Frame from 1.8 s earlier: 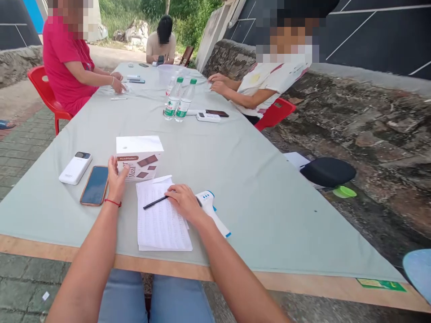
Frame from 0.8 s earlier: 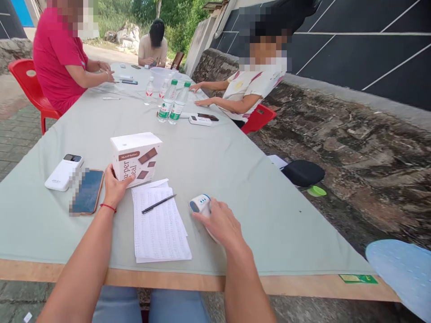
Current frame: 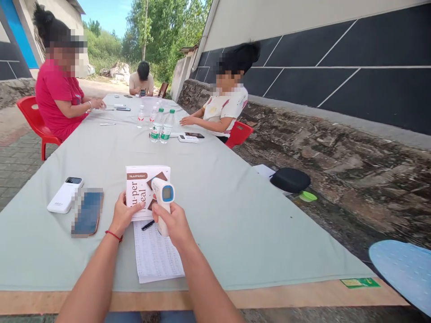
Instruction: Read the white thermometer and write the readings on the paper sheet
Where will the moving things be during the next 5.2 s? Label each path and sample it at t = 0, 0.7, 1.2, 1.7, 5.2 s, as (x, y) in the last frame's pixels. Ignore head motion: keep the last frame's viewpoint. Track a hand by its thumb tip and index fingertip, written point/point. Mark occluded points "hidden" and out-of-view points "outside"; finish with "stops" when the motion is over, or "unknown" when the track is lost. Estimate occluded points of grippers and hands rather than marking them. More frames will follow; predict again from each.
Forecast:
white and blue infrared thermometer: (162, 198) (162, 200) (163, 204) (194, 226) (214, 225)
black pen: (148, 225) (148, 225) (148, 225) (148, 225) (175, 223)
right hand: (153, 205)/(153, 207) (151, 203)/(151, 206) (155, 207)/(154, 213) (185, 226)/(174, 218) (158, 223)/(157, 225)

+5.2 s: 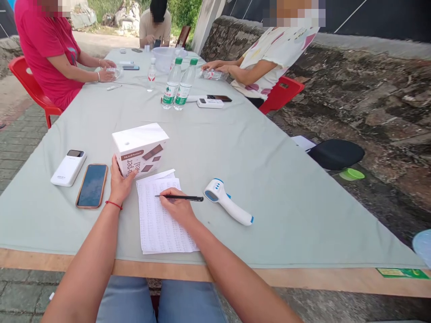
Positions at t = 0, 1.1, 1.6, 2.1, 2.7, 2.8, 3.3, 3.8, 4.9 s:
white and brown Super Meal box: hidden hidden hidden (139, 149) (153, 159) (156, 161) (154, 160) stops
white and blue infrared thermometer: (227, 201) (227, 201) (227, 201) (227, 201) (216, 193) (216, 191) (165, 171) hidden (197, 194)
black pen: (181, 197) (184, 197) (185, 197) (177, 182) (173, 194) stops
right hand: (162, 198)/(161, 199) (166, 197)/(166, 199) (168, 195)/(168, 197) (180, 189)/(172, 186) (219, 203)/(221, 201) (217, 200)/(219, 195) (162, 175)/(161, 178) unknown

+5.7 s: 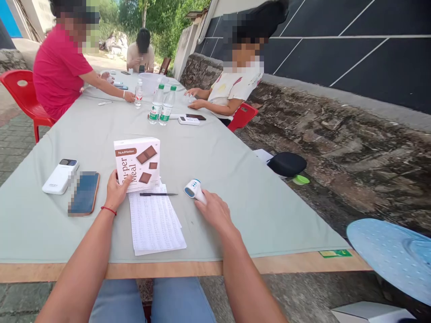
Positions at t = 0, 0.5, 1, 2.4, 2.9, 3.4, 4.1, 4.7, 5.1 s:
white and brown Super Meal box: (137, 164) (124, 158) hidden (130, 159) stops
white and blue infrared thermometer: (196, 192) (203, 199) stops
black pen: (158, 194) (157, 192) (160, 183) (163, 194) (164, 194) (162, 195) (164, 194) (165, 195) (187, 178)
left hand: (131, 175)/(126, 172) (121, 172)/(112, 167) unknown
right hand: (198, 201)/(199, 193) (167, 195)/(161, 191) (170, 194)/(169, 193) (153, 198)/(152, 198) (154, 197)/(153, 197) (152, 199)/(150, 198) (152, 199)/(151, 201) (152, 198)/(153, 200) (179, 181)/(172, 182)

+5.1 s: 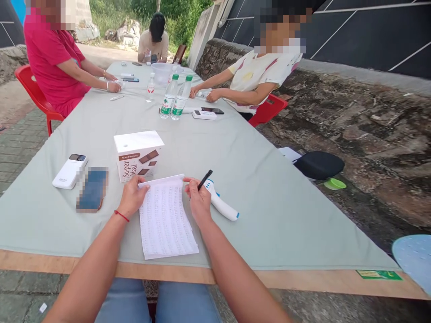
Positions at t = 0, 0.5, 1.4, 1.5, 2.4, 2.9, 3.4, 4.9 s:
white and blue infrared thermometer: (220, 202) (220, 202) (220, 202) (220, 202) (220, 202) (220, 202) (220, 202) (207, 190)
black pen: (203, 181) (207, 184) (182, 189) (174, 194) (177, 195) (176, 193) (177, 194) (161, 199)
white paper sheets: (166, 218) (164, 214) (162, 228) stops
left hand: (145, 186)/(145, 186) (143, 183)/(142, 179) (143, 189)/(144, 188) (143, 190)/(143, 188) (132, 177)/(127, 176) (138, 177)/(120, 159) (133, 169)/(123, 162) (135, 169)/(127, 163)
right hand: (190, 180)/(182, 181) (198, 179)/(188, 181) (160, 192)/(162, 193) (158, 195)/(159, 196) (159, 197)/(161, 200) (161, 197)/(162, 200) (161, 196)/(162, 199) (207, 198)/(209, 196)

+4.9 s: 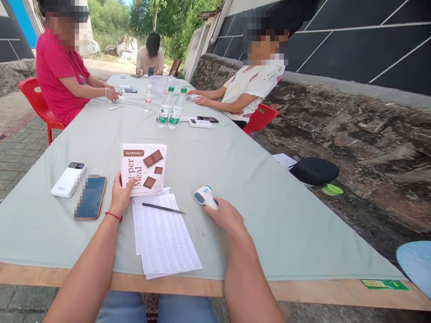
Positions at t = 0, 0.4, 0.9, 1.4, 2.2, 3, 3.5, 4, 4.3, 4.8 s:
white and brown Super Meal box: (143, 169) (145, 169) (161, 178) (159, 177) (147, 170) (135, 163) (138, 165) stops
white and blue infrared thermometer: (206, 197) (185, 181) (170, 191) (169, 190) (177, 198) (211, 212) (207, 200) (217, 215) stops
black pen: (163, 208) (163, 208) (163, 208) (163, 208) (163, 208) (163, 208) (163, 208) (157, 205) (188, 184) (261, 217)
white paper sheets: (164, 235) (164, 235) (164, 235) (164, 235) (164, 235) (164, 235) (164, 235) (164, 235) (166, 233) (180, 208)
left hand: (134, 177)/(127, 170) (134, 178)/(133, 175) (150, 186)/(142, 179) (148, 185)/(140, 177) (138, 180)/(128, 173) (126, 177)/(116, 171) (122, 179)/(116, 180) (127, 182)/(123, 180) (142, 202)/(140, 193) (142, 182)/(146, 184)
right hand: (207, 206)/(208, 203) (182, 190)/(180, 194) (166, 192)/(166, 191) (166, 189)/(165, 191) (170, 197)/(171, 200) (194, 217)/(193, 200) (201, 204)/(202, 198) (162, 207)/(161, 209) (184, 191)/(185, 191) (241, 194)/(230, 185)

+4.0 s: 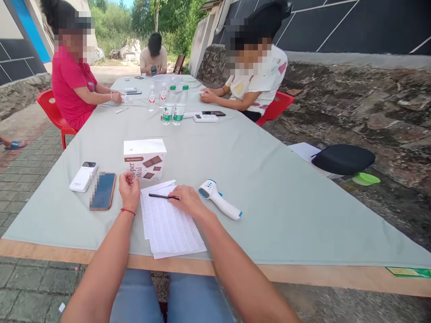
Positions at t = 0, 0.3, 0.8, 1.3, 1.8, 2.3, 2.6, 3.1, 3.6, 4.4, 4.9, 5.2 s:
black pen: (164, 196) (192, 175) (251, 195) (217, 233) (191, 231) (191, 228) (198, 224) (201, 214) (197, 227) (218, 239) (210, 235) (211, 233)
white paper sheets: (171, 222) (172, 219) (175, 186) (174, 225) (162, 219) (164, 219) (168, 220) (175, 234) (161, 215) (170, 222) (174, 228) (174, 228)
left hand: (136, 177)/(132, 175) (150, 195)/(148, 186) (147, 173)/(150, 174) (157, 241)/(158, 242) (158, 237)/(157, 228) (149, 216)/(146, 193) (152, 221)/(154, 215) (159, 259)/(162, 261) (142, 207)/(132, 188) (169, 252)/(177, 246) (184, 273)/(180, 244) (168, 241)/(168, 220)
right hand: (170, 199)/(168, 201) (189, 182)/(190, 182) (238, 178)/(231, 172) (201, 224)/(200, 219) (176, 234)/(175, 220) (176, 234)/(175, 216) (177, 232)/(186, 211) (189, 233)/(188, 223) (179, 231)/(185, 221) (204, 230)/(201, 213) (191, 225)/(187, 215) (189, 225)/(186, 221)

